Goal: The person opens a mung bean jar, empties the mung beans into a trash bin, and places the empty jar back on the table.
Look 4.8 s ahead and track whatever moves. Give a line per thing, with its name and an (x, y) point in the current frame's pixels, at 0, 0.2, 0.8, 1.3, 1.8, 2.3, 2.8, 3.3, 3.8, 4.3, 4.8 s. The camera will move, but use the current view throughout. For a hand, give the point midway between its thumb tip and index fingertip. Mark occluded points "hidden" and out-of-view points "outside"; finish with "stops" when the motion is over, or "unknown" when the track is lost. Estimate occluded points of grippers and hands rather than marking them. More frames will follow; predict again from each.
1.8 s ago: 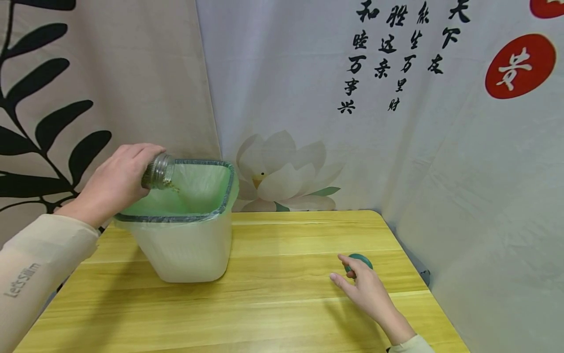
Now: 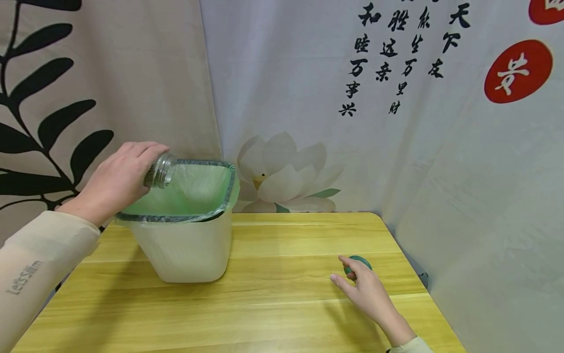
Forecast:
small clear jar: (159, 170) (158, 170) (160, 170) (160, 170) (160, 170) (161, 170) (163, 171) (164, 172) (165, 172) (168, 172) (170, 174)
left hand: (152, 169) (151, 168) (153, 168) (154, 167) (153, 166) (154, 165) (156, 165) (157, 163) (159, 162) (162, 161) (164, 162)

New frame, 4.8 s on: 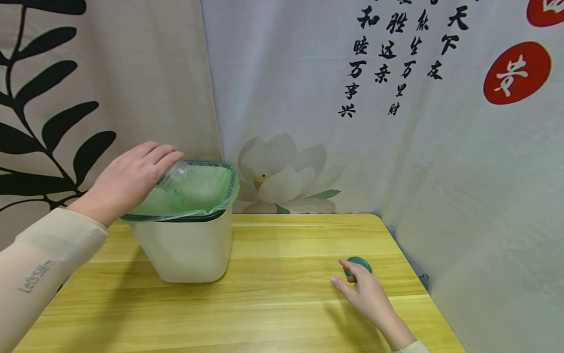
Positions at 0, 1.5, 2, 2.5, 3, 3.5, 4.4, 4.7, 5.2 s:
small clear jar: (171, 175) hidden hidden (168, 179) (157, 176) (153, 172) (150, 169) stops
left hand: (164, 163) (165, 171) (164, 172) (159, 169) (151, 174) stops

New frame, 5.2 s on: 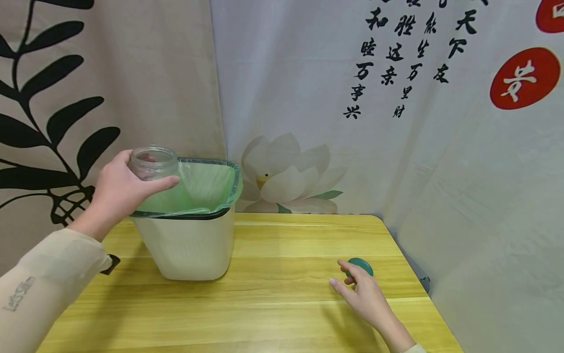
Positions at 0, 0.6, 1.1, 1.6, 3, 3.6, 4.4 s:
small clear jar: (153, 167) (152, 172) (150, 182) (147, 196) (158, 235) (163, 246) (170, 259)
left hand: (157, 168) (161, 175) (158, 183) (157, 195) (170, 230) (173, 240) (177, 252)

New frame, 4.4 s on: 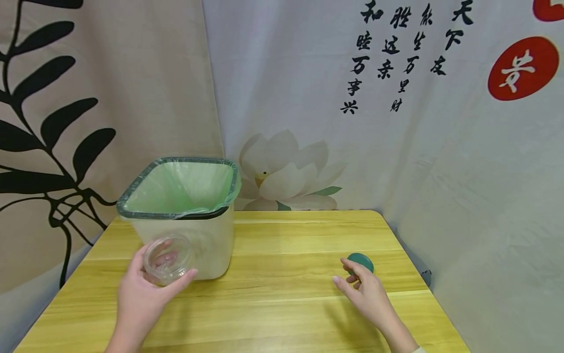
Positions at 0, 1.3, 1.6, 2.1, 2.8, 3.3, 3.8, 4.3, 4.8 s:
small clear jar: (168, 260) (185, 287) (192, 292) (204, 294) (221, 298) (227, 299) (235, 297) (240, 296) (243, 296)
left hand: (176, 253) (191, 281) (197, 286) (207, 290) (225, 295) (231, 296) (239, 296) (244, 295) (248, 294)
right hand: (331, 268) (333, 272) (333, 273) (334, 273) (336, 272) (339, 266) (343, 258) stops

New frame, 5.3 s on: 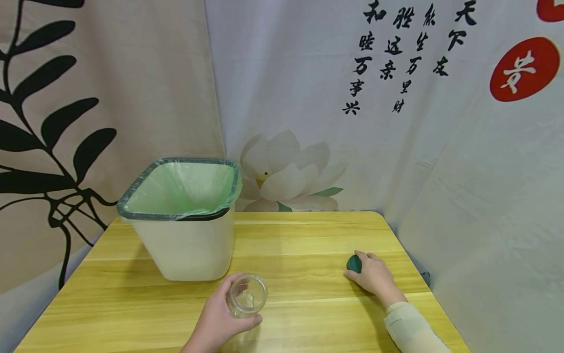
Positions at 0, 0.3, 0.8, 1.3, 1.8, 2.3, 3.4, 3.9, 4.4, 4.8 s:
small clear jar: (247, 296) (249, 295) (251, 295) (254, 295) (254, 296) (254, 295) (300, 255) (308, 257) stops
left hand: (250, 295) (252, 294) (255, 294) (257, 294) (258, 295) (258, 294) (299, 256) (307, 257) (309, 261) (299, 257)

